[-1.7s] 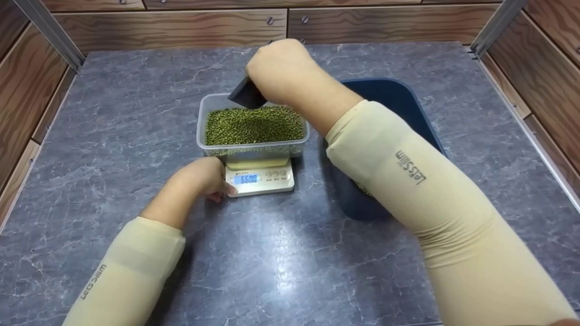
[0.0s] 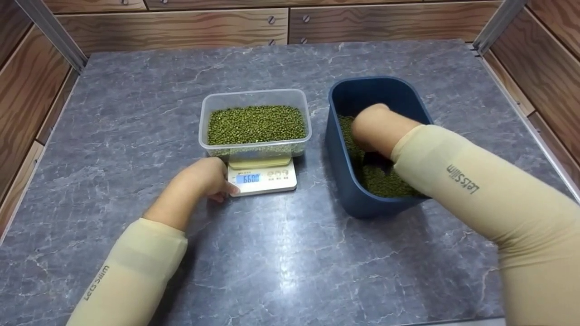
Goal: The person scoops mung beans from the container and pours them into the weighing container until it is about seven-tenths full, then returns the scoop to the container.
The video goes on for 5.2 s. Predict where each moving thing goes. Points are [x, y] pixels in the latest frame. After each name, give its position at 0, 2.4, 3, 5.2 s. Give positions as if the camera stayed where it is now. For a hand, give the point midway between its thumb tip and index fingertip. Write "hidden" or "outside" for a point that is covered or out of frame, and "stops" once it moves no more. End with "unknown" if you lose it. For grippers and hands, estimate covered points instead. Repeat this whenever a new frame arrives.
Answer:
black scoop: [376, 161] hidden [372, 144] hidden

